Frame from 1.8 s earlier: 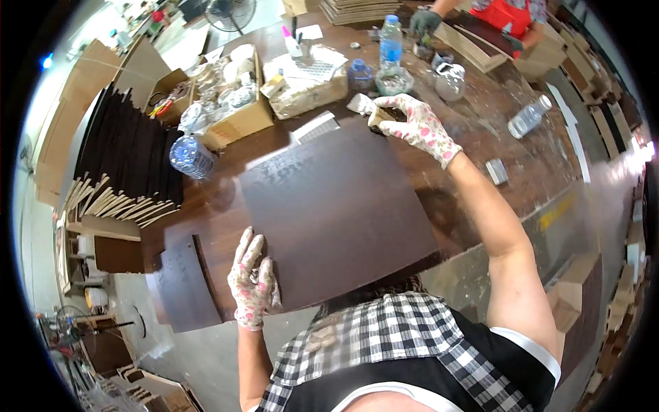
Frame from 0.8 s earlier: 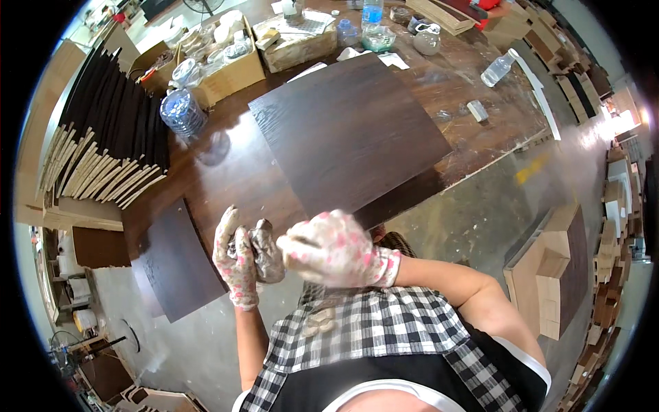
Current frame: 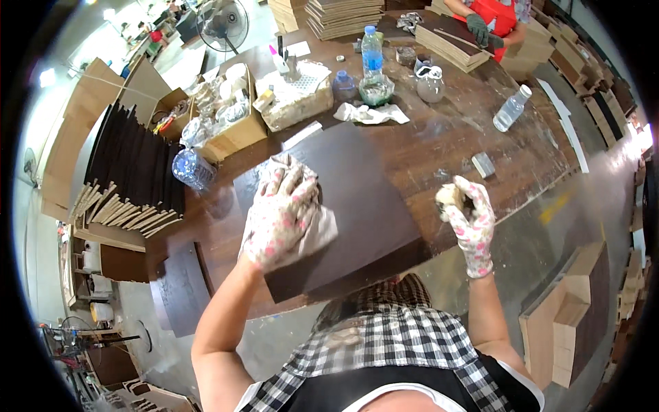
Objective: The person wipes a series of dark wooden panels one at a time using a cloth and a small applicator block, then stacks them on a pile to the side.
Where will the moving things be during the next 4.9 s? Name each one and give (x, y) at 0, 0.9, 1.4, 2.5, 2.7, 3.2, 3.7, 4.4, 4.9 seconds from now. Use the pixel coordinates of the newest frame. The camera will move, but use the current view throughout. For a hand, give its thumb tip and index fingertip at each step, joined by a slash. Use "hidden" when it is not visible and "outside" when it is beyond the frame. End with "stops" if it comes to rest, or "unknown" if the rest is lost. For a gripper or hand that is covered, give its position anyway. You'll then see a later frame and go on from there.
stained white cloth: (313, 221) (277, 262) (181, 261) (255, 287) (256, 290) (264, 286) (264, 284) (264, 280) (226, 248)
small applicator block: (450, 199) (408, 167) (253, 131) (233, 185) (241, 178) (346, 118) (439, 238) (283, 313) (460, 206)
dark wooden panel: (335, 211) (323, 213) (214, 222) (307, 231) (309, 230) (320, 214) (321, 218) (315, 225) (323, 222)
left hand: (310, 208)/(311, 181) (268, 250)/(260, 230) (136, 240)/(160, 211) (254, 247)/(240, 225) (253, 251)/(238, 228) (255, 240)/(249, 220) (255, 235)/(250, 216) (259, 232)/(255, 215) (193, 207)/(192, 187)
right hand: (448, 205)/(456, 180) (417, 164)/(412, 143) (306, 119)/(272, 25) (234, 196)/(227, 179) (243, 188)/(236, 173) (347, 121)/(342, 105) (441, 255)/(441, 226) (291, 320)/(281, 305) (455, 213)/(468, 193)

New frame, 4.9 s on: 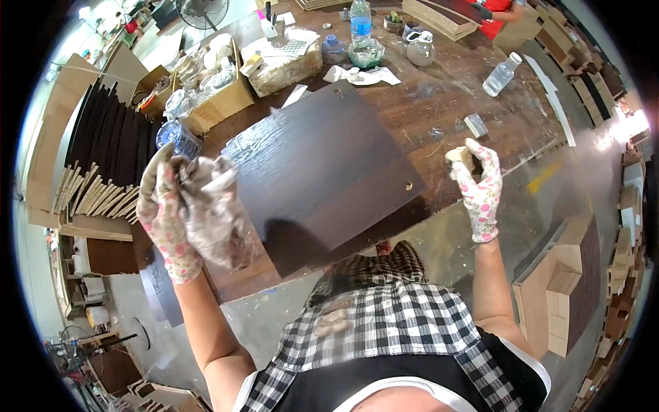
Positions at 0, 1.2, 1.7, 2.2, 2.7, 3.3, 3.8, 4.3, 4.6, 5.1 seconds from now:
stained white cloth: (216, 211) (278, 234) (254, 275) (229, 320) (277, 235) (253, 262) (238, 245) (224, 227) (227, 224) (240, 230)
small applicator block: (460, 160) (429, 103) (359, 93) (362, 74) (432, 113) (418, 79) (421, 69) (388, 87) (396, 89) (428, 59)
dark wooden panel: (321, 175) (317, 162) (169, 221) (167, 217) (337, 162) (303, 139) (329, 200) (327, 182) (331, 187) (252, 138)
left hand: (179, 167)/(177, 146) (266, 215)/(258, 194) (148, 251)/(176, 217) (188, 276)/(183, 254) (266, 205)/(260, 184) (235, 204)/(234, 198) (240, 227)/(245, 203) (255, 225)/(273, 199) (264, 235)/(278, 203) (223, 201)/(219, 187)
right hand: (456, 166)/(468, 146) (444, 88)/(433, 69) (387, 73)/(357, 56) (407, 68)/(360, 46) (450, 102)/(445, 85) (446, 76)/(429, 55) (419, 69)/(400, 60) (406, 81)/(380, 78) (408, 83)/(386, 78) (444, 58)/(421, 52)

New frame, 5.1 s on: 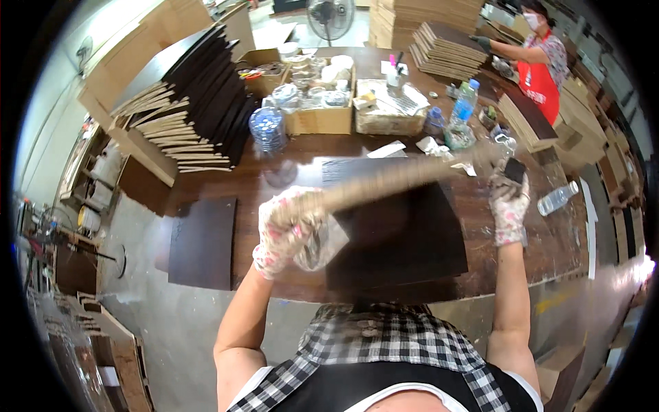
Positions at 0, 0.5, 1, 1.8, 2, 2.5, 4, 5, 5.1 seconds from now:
stained white cloth: (320, 242) (243, 317) (208, 297) (215, 308) (235, 306) (299, 270) (255, 257) (315, 169) (287, 172)
small applicator block: (514, 170) (505, 181) (484, 173) (322, 256) (324, 161) (457, 154) (411, 282) (499, 257) (497, 256)
dark wooden panel: (386, 180) (232, 221) (196, 236) (206, 243) stops
left hand: (319, 210)/(319, 196) (214, 279)/(224, 278) (181, 271)/(195, 269) (188, 279)/(198, 287) (209, 275)/(218, 280) (296, 233)/(301, 228) (252, 224)/(243, 203) (316, 153)/(318, 143) (287, 156)/(286, 145)
right hand: (525, 174)/(511, 162) (512, 181)/(498, 169) (496, 170)/(479, 162) (334, 267)/(316, 253) (325, 176)/(317, 162) (452, 158)/(445, 145) (408, 288)/(413, 274) (499, 259)/(506, 245) (499, 257)/(507, 243)

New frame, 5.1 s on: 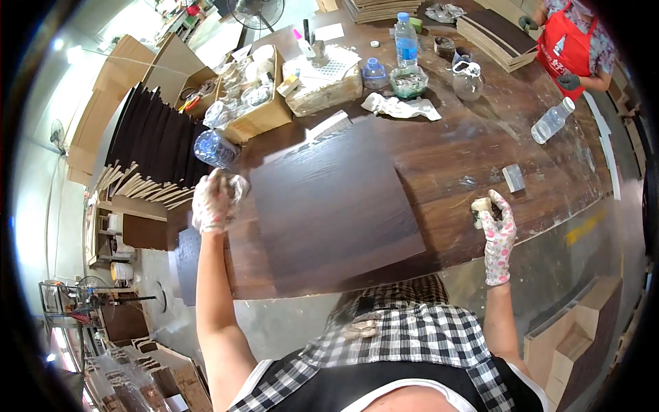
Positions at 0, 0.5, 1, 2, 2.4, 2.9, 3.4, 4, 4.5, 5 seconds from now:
stained white cloth: (235, 188) (250, 263) (301, 266) (151, 266) (254, 288) (266, 285) (268, 282) (269, 280) (275, 267) (276, 267)
small applicator block: (482, 211) (434, 197) (439, 184) (396, 162) (371, 133) (253, 172) (392, 117) (439, 280) (280, 302) (395, 277)
dark wooden panel: (335, 206) (335, 206) (343, 202) (217, 242) (315, 223) (333, 226) (336, 217) stops
left hand: (229, 175)/(226, 164) (242, 245)/(243, 232) (286, 244)/(277, 218) (135, 245)/(158, 215) (255, 246)/(248, 224) (278, 247)/(265, 223) (277, 241)/(266, 217) (270, 233)/(265, 213) (273, 228)/(274, 210) (273, 228)/(274, 210)
right hand: (483, 212)/(491, 193) (438, 197)/(444, 171) (443, 180)/(449, 155) (411, 164)/(407, 119) (375, 143)/(367, 113) (253, 184)/(247, 165) (388, 124)/(384, 107) (438, 291)/(441, 258) (286, 311)/(278, 294) (390, 277)/(394, 269)

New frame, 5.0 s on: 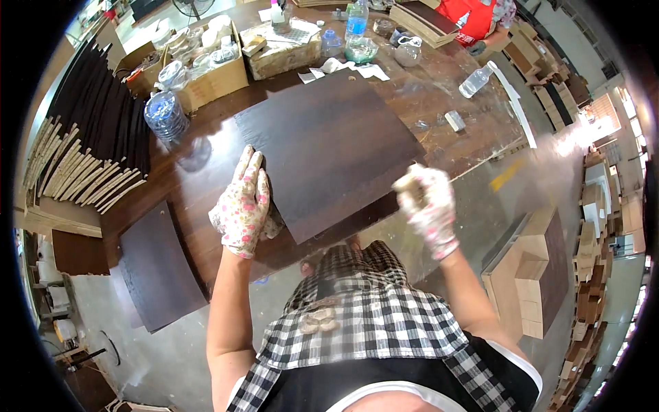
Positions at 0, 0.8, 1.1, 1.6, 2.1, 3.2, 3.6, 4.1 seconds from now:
stained white cloth: (270, 224) (259, 265) (211, 213) (303, 148) (341, 148) (255, 293) (222, 324) (204, 337)
small applicator block: (409, 187) (240, 113) (307, 62) (393, 200) (454, 178) (361, 155) (338, 138) (314, 231)
dark wooden panel: (329, 151) (331, 152) (331, 152) (322, 126) (331, 120) (288, 194) (165, 260) (159, 263)
left hand: (262, 175)/(260, 155) (231, 248)/(230, 236) (162, 203)/(171, 179) (362, 162)/(370, 136) (404, 174)/(415, 147) (253, 237)/(259, 239) (184, 300)/(195, 292) (172, 310)/(188, 316)
right hand: (403, 191)/(406, 180) (242, 122)/(233, 113) (309, 56)/(298, 49) (403, 206)/(374, 191) (463, 169)/(435, 170) (366, 163)/(360, 133) (347, 134)/(336, 115) (320, 240)/(292, 225)

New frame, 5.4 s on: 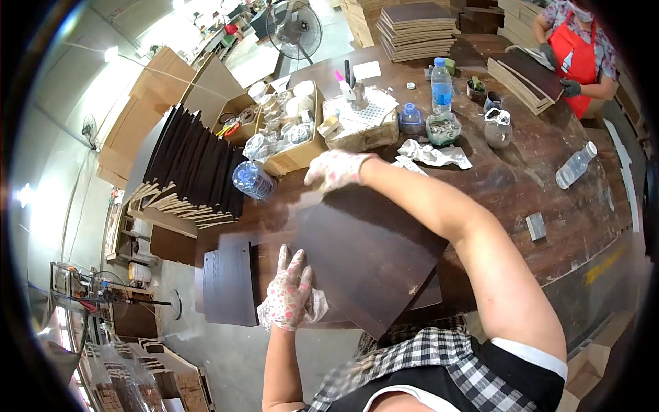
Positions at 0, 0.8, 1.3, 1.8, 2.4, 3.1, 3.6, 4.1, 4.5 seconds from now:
stained white cloth: (314, 305) (310, 304) (333, 327) (340, 329) (334, 285) (328, 287) (381, 235) (435, 239) (394, 279)
small applicator block: (318, 182) (483, 232) (454, 164) (483, 287) (376, 327) (519, 240) (397, 324) (404, 332) (415, 206)
dark wooden panel: (366, 255) (377, 252) (390, 249) (382, 256) (370, 267) (382, 266) (410, 259) (395, 247) (376, 252)
left hand: (307, 272)/(300, 255) (304, 269)/(296, 250) (334, 299)/(325, 281) (341, 304)/(332, 285) (344, 258)/(343, 242) (334, 258)/(334, 243) (385, 219)/(381, 199) (442, 247)/(453, 225) (452, 307)/(471, 287)
right hand: (321, 194)/(306, 183) (484, 238)/(477, 221) (454, 172)/(455, 149) (485, 292)/(482, 273) (372, 331)/(374, 317) (511, 241)/(521, 226) (396, 331)/(385, 309) (406, 341)/(390, 320) (424, 201)/(412, 186)

